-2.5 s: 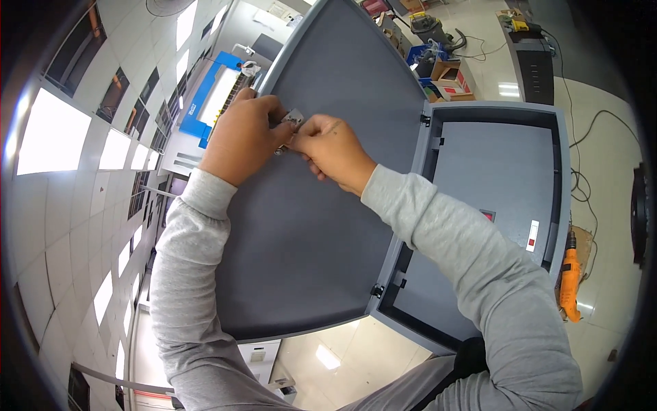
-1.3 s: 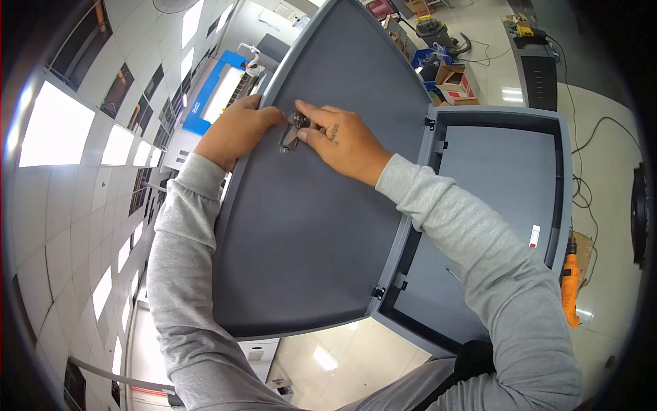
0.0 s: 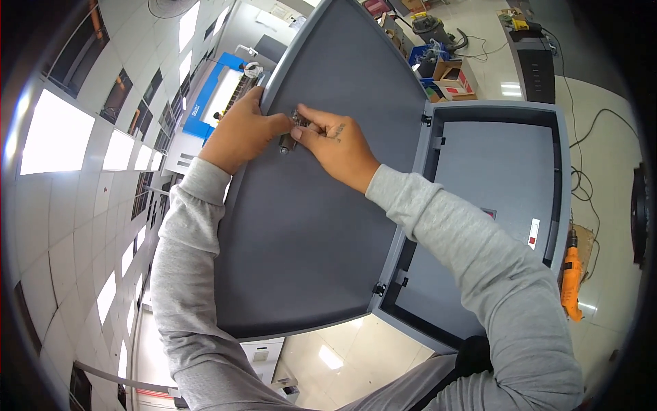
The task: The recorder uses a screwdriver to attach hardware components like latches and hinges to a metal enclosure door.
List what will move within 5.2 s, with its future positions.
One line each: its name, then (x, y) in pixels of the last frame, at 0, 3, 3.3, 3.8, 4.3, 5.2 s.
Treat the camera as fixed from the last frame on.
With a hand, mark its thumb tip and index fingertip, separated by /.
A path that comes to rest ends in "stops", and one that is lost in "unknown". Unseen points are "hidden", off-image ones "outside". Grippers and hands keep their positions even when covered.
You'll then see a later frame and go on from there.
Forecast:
gray metal enclosure door: (313, 197) (321, 204) (330, 200) (330, 188) stops
yellow and black screwdriver: hidden (465, 256) (443, 175) (388, 143) (381, 139) (378, 122)
silver metal door latch: (293, 134) (298, 123) (305, 124) stops
left hand: (289, 120)/(273, 105) (296, 89)/(268, 46) (320, 137)/(301, 58) (315, 133)/(286, 61) (314, 132)/(284, 62) (314, 133)/(297, 65)
right hand: (295, 132)/(299, 108) (480, 272)/(483, 257) (467, 200)/(471, 177) (410, 169)/(410, 139) (401, 164)/(401, 135) (402, 141)/(402, 86)

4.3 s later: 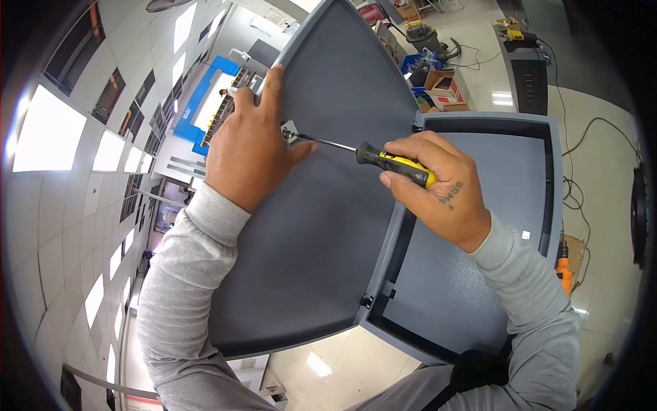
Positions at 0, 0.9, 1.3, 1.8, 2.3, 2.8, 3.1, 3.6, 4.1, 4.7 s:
yellow and black screwdriver: (370, 155) (368, 137) (367, 131) (370, 133) (368, 133) (369, 128) (369, 126) (372, 130) (375, 120) (369, 129)
left hand: (301, 143)/(273, 70) (302, 144)/(286, 73) (301, 146)/(300, 124) (299, 130)/(305, 125) (301, 138)/(301, 128) (308, 136)/(305, 125) (310, 139)/(305, 127) (307, 138)/(305, 127) (302, 134)/(307, 123) (287, 101)/(272, 109)
right hand: (390, 179)/(391, 148) (391, 155)/(394, 98) (395, 138)/(399, 101) (405, 133)/(402, 94) (398, 146)/(396, 96) (396, 124)/(399, 83) (399, 124)/(399, 84) (395, 136)/(398, 90) (399, 127)/(399, 91) (394, 132)/(405, 108)

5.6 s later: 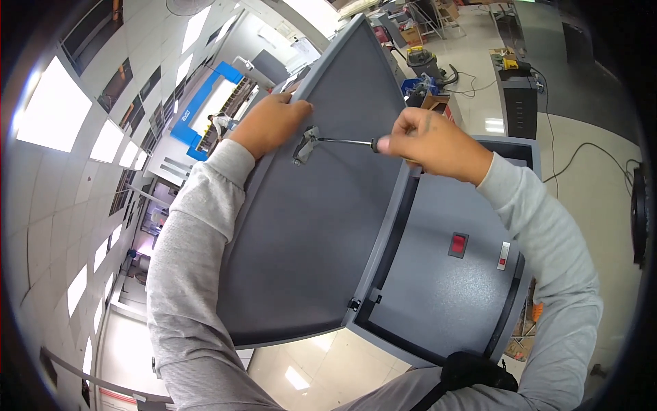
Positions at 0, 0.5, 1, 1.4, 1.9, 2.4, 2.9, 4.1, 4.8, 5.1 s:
yellow and black screwdriver: (377, 145) (376, 137) (381, 134) (385, 132) (384, 131) (386, 135) (388, 137) (393, 132) (392, 138) (384, 139)
right hand: (388, 151)/(398, 145) (397, 138)/(411, 140) (377, 111)/(396, 113) (423, 119)/(426, 99) (414, 134)/(416, 106) (416, 141)/(420, 111) (413, 140)/(417, 111) (410, 148)/(404, 124) (412, 155)/(405, 128) (404, 151)/(390, 129)

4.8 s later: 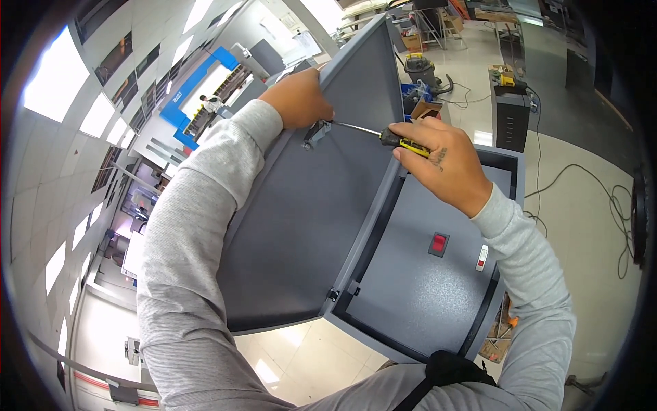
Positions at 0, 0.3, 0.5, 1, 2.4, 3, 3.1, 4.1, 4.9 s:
gray metal enclosure door: (313, 192) (310, 191) (308, 192) (318, 193) (438, 234) (435, 243) stops
yellow and black screwdriver: (388, 137) (380, 136) (376, 128) (420, 143) outside (517, 378) (518, 378) (512, 369) (503, 358)
left hand: (327, 111)/(315, 83) (325, 96)/(308, 82) (318, 90)/(305, 84) (339, 86)/(325, 79) (495, 274)/(503, 245) (489, 228)/(468, 237) (489, 233)/(467, 239) (486, 238)/(466, 239) (484, 234)/(461, 237)
right hand: (406, 155)/(401, 129) (398, 150)/(387, 127) (393, 140)/(386, 118) (415, 181)/(423, 177) (507, 404)/(510, 400) (507, 376)/(508, 372) (507, 375)/(508, 371) (501, 368)/(502, 365) (491, 359)/(492, 364)

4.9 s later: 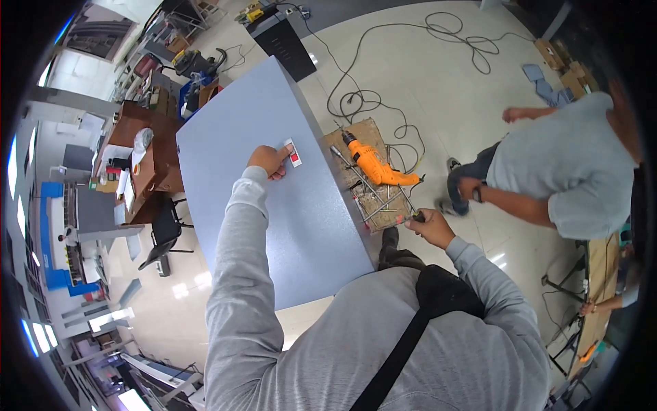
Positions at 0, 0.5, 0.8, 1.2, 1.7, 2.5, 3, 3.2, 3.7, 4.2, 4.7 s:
yellow and black screwdriver: (416, 214) (420, 218) (409, 219) (408, 220) (416, 226) (437, 242) (421, 229) (421, 228) (429, 232) (429, 235) (427, 244)
left hand: (294, 145)/(280, 165) (291, 148)/(277, 166) (291, 154)/(277, 166) (345, 198)/(332, 180) (357, 205)/(334, 198) (342, 203)/(326, 185) (312, 178)/(293, 156) (313, 175)/(294, 155) (277, 140)/(278, 150) (292, 149)/(277, 164) (352, 207)/(339, 192)
right hand: (405, 223)/(413, 225) (409, 226)/(417, 230) (400, 229)/(406, 228) (401, 232)/(402, 228) (406, 238)/(408, 233) (424, 248)/(427, 248) (415, 239)/(419, 237) (415, 238)/(419, 235) (423, 241)/(426, 239) (424, 243)/(428, 241) (420, 254)/(433, 253)

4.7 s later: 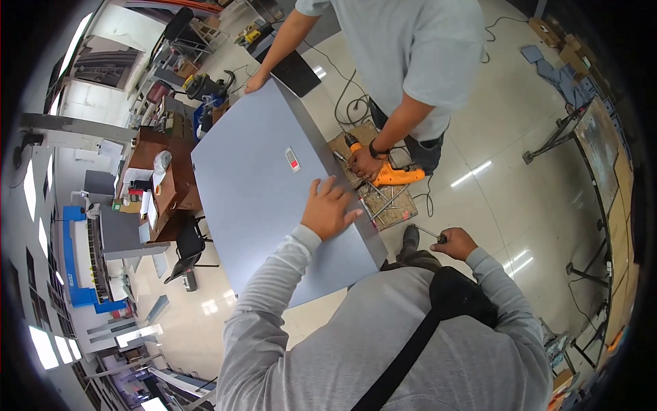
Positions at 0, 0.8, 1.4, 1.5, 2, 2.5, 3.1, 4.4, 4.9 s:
yellow and black screwdriver: (438, 237) (436, 242) (429, 240) (432, 241) (448, 242) (456, 236) (448, 237) (453, 266) (473, 230)
left hand: (356, 205)/(343, 193) (337, 180)/(321, 166) (340, 180)/(324, 168) (338, 180)/(323, 168) (336, 183)/(318, 171) (333, 184)/(316, 169) (315, 219)/(304, 192) (347, 270)/(337, 247) (338, 275)/(322, 254)
right hand: (432, 248)/(445, 247) (427, 251)/(440, 250) (422, 249)/(434, 247) (424, 251)/(435, 249) (439, 249)/(449, 252) (448, 243)/(457, 246) (440, 249)/(449, 249) (443, 277)/(450, 276) (461, 241)/(464, 231)

